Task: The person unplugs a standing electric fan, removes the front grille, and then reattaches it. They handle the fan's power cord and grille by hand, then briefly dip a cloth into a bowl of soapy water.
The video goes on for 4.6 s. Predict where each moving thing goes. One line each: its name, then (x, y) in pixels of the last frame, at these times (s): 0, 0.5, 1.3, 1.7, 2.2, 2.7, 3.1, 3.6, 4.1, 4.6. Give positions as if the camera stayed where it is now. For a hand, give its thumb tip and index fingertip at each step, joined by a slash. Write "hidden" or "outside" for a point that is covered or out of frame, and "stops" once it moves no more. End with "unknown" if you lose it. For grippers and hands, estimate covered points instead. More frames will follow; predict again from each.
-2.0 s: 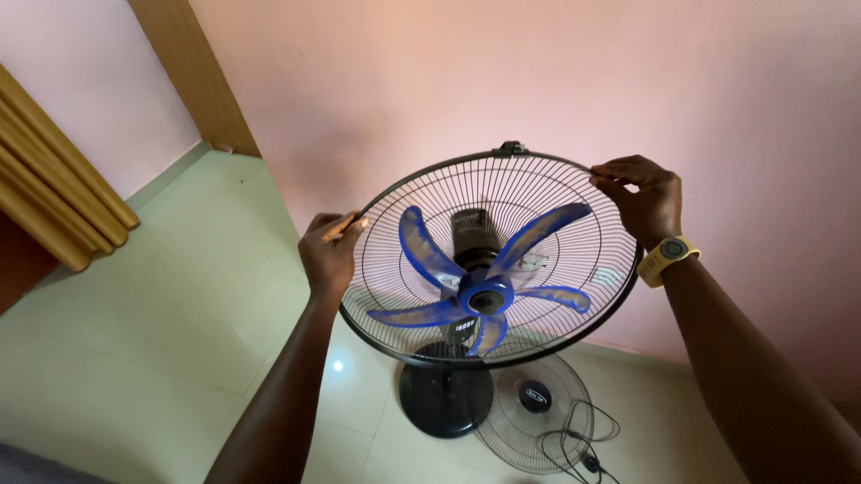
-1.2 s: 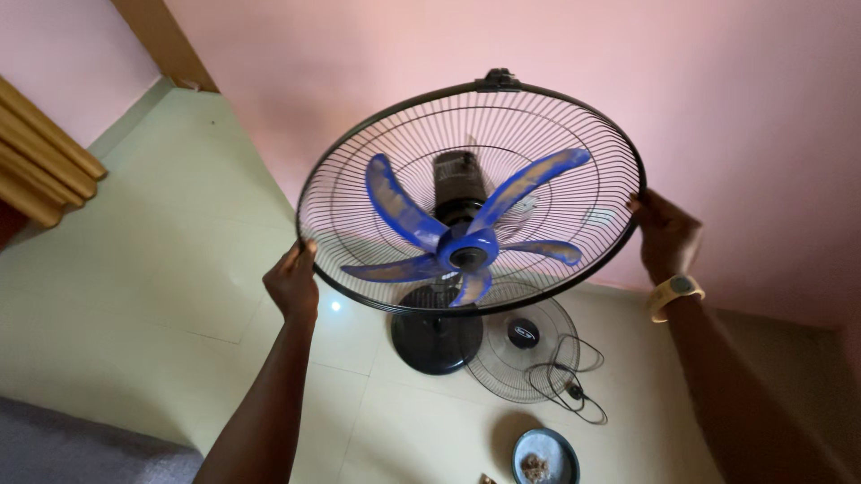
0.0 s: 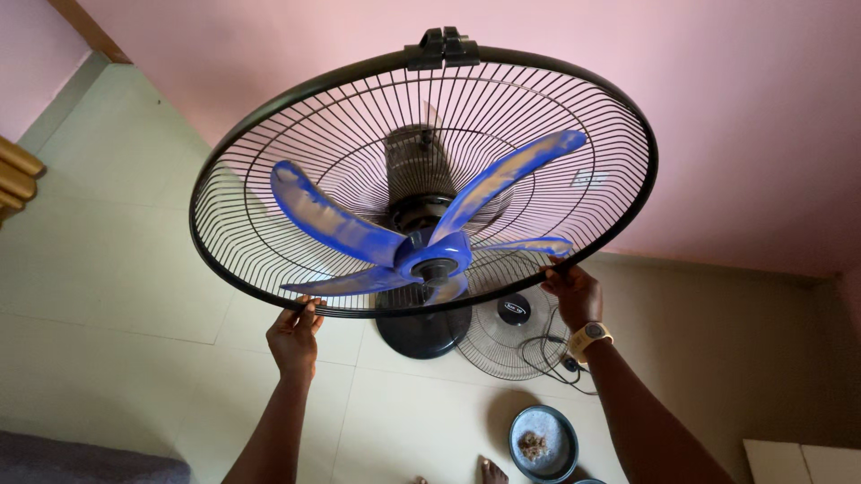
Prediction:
black plastic fan rim ring: (424, 183) (449, 172) (473, 207) (481, 188) (401, 265) (417, 249) (419, 243) (422, 220) (404, 208) (427, 202)
left hand: (310, 305)/(308, 298) (326, 308)/(322, 296) (294, 296)/(285, 284) (232, 244)/(243, 233) (228, 226)/(235, 211) (239, 209)/(216, 188) (233, 143)/(225, 127) (231, 134)/(218, 109) (230, 146)/(222, 126) (233, 148)/(220, 130)
right hand: (550, 271)/(550, 257) (503, 291)/(507, 276) (512, 300)/(517, 286) (530, 293)/(541, 285) (527, 155)/(551, 109) (505, 48)/outside (486, 23)/outside (479, 39)/outside (489, 39)/(485, 13) (524, 54)/(509, 24)

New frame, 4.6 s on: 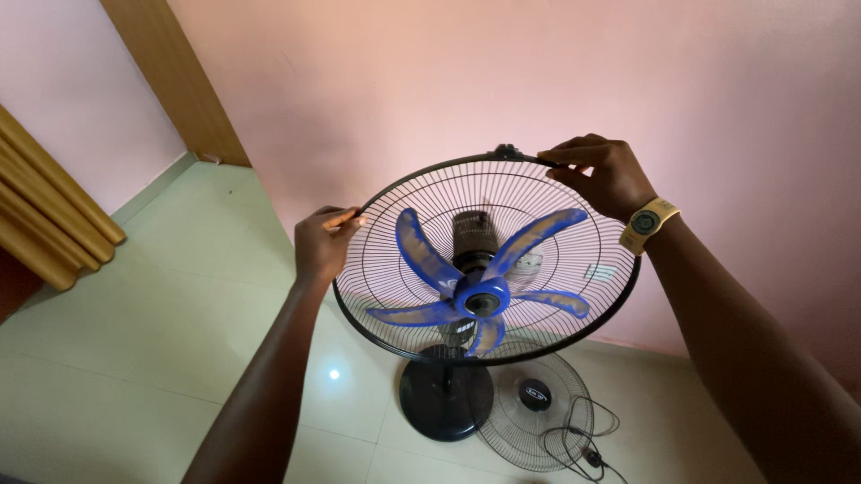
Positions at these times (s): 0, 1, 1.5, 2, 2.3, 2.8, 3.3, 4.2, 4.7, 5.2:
black plastic fan rim ring: (486, 258) (482, 265) (482, 266) (482, 257) (491, 261) (497, 256) (493, 250) (493, 250) (484, 252) (468, 248)
standing fan with blue blades: (479, 293) (478, 298) (476, 301) (474, 297) (479, 306) (487, 301) (486, 297) (490, 309) (483, 316) (471, 322)
left hand: (362, 219)/(355, 208) (472, 176)/(461, 166) (474, 177)/(465, 165) (375, 208)/(361, 197) (342, 245)/(338, 238) (348, 259)/(343, 249) (349, 303)/(347, 291) (403, 363)/(402, 361) (436, 371)/(428, 367) (492, 381)/(483, 367)
right hand: (549, 173)/(540, 157) (603, 210)/(598, 197) (623, 251)/(623, 237) (617, 275)/(621, 265) (623, 284)/(627, 279) (590, 204)/(605, 175) (568, 176)/(573, 169) (571, 180)/(568, 174) (568, 177)/(567, 170) (571, 176)/(569, 166)

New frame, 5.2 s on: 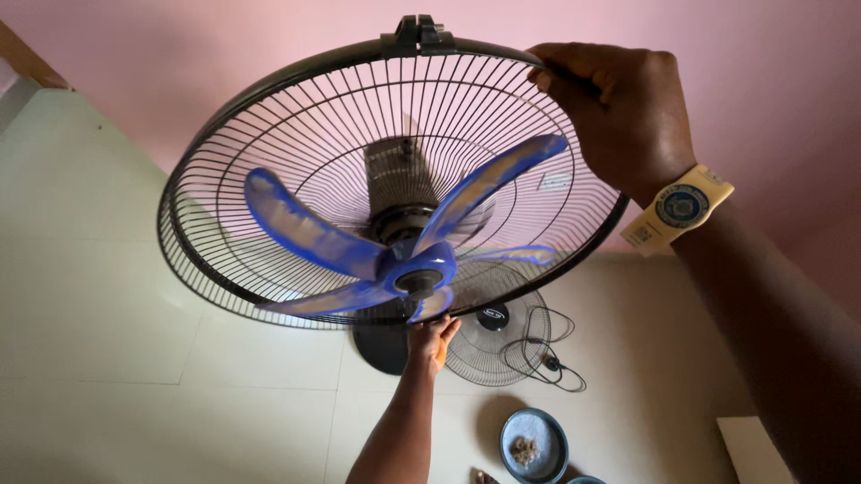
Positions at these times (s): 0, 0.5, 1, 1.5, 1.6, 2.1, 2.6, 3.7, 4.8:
black plastic fan rim ring: (397, 181) (379, 186) (407, 187) (433, 184) (434, 186) (430, 194) (419, 210) (427, 215) (413, 209)
standing fan with blue blades: (414, 266) (405, 274) (417, 271) (433, 260) (434, 260) (430, 257) (417, 265) (426, 259) (426, 263)
left hand: (448, 316)/(436, 303) (435, 312)/(431, 304) (387, 333)/(383, 325) (343, 338)/(340, 334) (339, 338)/(332, 333) (298, 321)/(288, 315) (205, 235)/(198, 219) (206, 248)/(192, 240) (246, 313)/(235, 306)
right hand: (537, 71)/(533, 52) (527, 86)/(516, 57) (530, 74)/(525, 47) (541, 66)/(542, 46) (539, 65)/(539, 45) (535, 68)/(539, 53) (524, 69)/(522, 62) (597, 117)/(592, 91) (601, 204)/(599, 188)

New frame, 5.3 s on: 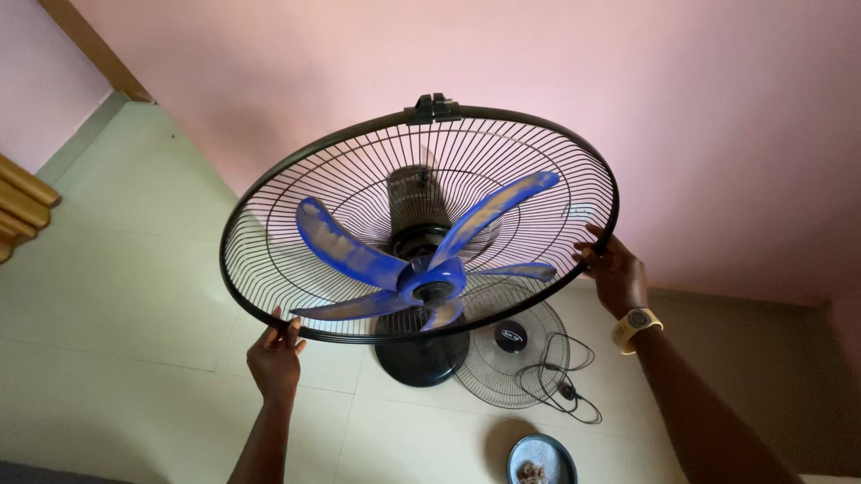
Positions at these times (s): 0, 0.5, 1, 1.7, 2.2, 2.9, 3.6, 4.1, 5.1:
black plastic fan rim ring: (418, 225) (410, 226) (401, 214) (422, 210) (445, 203) (440, 252) (452, 247) (442, 249) (429, 235)
left hand: (297, 320)/(282, 311) (322, 331)/(313, 323) (328, 326)/(326, 319) (331, 328)/(327, 323) (392, 350)/(382, 336) (341, 344)/(337, 336) (258, 292)/(266, 288) (247, 273)/(249, 265) (266, 267)/(260, 258)
right hand: (587, 248)/(588, 226) (549, 292)/(557, 262) (518, 315)/(517, 293) (521, 301)/(518, 297) (521, 299)/(519, 297) (557, 301)/(552, 295) (643, 144)/(636, 151) (561, 100)/(564, 95) (551, 137)/(543, 114)

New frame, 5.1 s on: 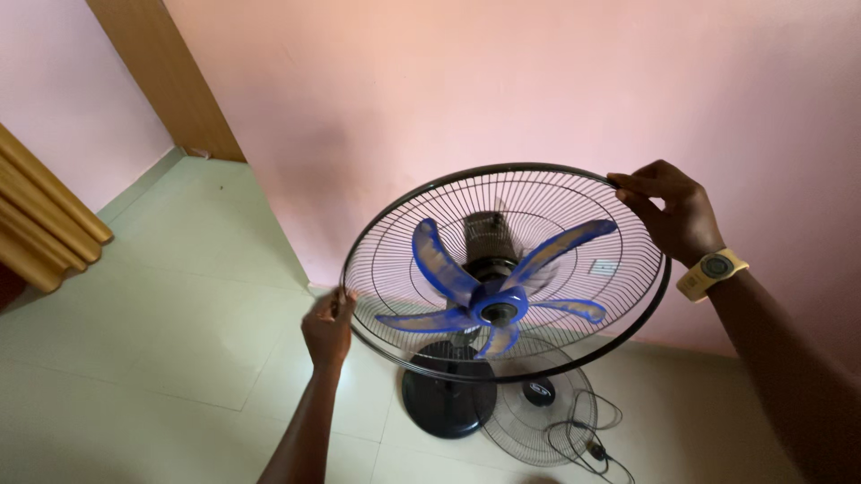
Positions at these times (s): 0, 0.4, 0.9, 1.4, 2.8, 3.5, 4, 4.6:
black plastic fan rim ring: (506, 272) (508, 270) (510, 275) (503, 278) (501, 271) (479, 266) (489, 247) (516, 251)
standing fan with blue blades: (496, 300) (496, 300) (496, 300) (500, 308) (491, 314) (475, 321) (488, 317) (503, 317)
left hand: (353, 295)/(346, 288) (385, 231)/(372, 218) (384, 221)/(376, 215) (448, 194)/(448, 179) (401, 219)/(394, 204) (388, 214)/(383, 221) (402, 203)/(397, 205) (352, 271)/(338, 246)
right hand: (616, 196)/(610, 179) (615, 201)/(610, 185) (615, 200)/(611, 189) (618, 211)/(612, 196) (632, 305)/(632, 297) (578, 359)/(575, 347) (574, 363)/(572, 350) (563, 361)/(570, 348)

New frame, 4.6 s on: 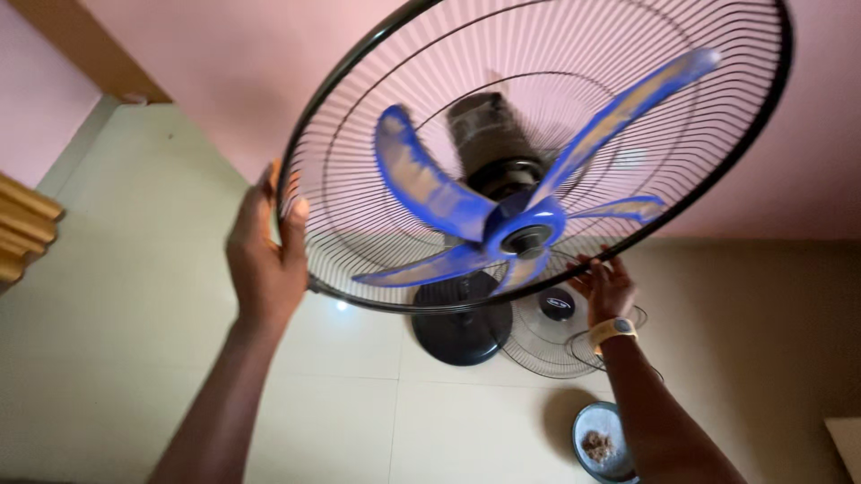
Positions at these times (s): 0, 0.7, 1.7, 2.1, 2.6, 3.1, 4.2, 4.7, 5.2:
black plastic fan rim ring: (531, 134) (543, 128) (548, 125) (537, 123) (531, 119) (532, 120) (562, 123) (545, 144) (499, 163)
standing fan with blue blades: (521, 225) (536, 219) (524, 225) (516, 225) (520, 209) (514, 205) (530, 200) (525, 207) (501, 213)
left hand: (303, 203)/(275, 170) (360, 298)/(353, 281) (355, 292)/(346, 275) (397, 301)/(380, 286) (428, 302)/(425, 287) (423, 290)/(422, 286) (337, 252)/(343, 252) (323, 230)/(326, 229) (295, 201)/(304, 192)
right hand: (596, 263)/(602, 246) (602, 259)/(607, 245) (554, 282)/(555, 275) (539, 283)/(540, 273) (543, 280)/(546, 276) (544, 281)/(544, 275) (572, 270)/(578, 258) (665, 228)/(692, 206) (741, 77)/(782, 37)

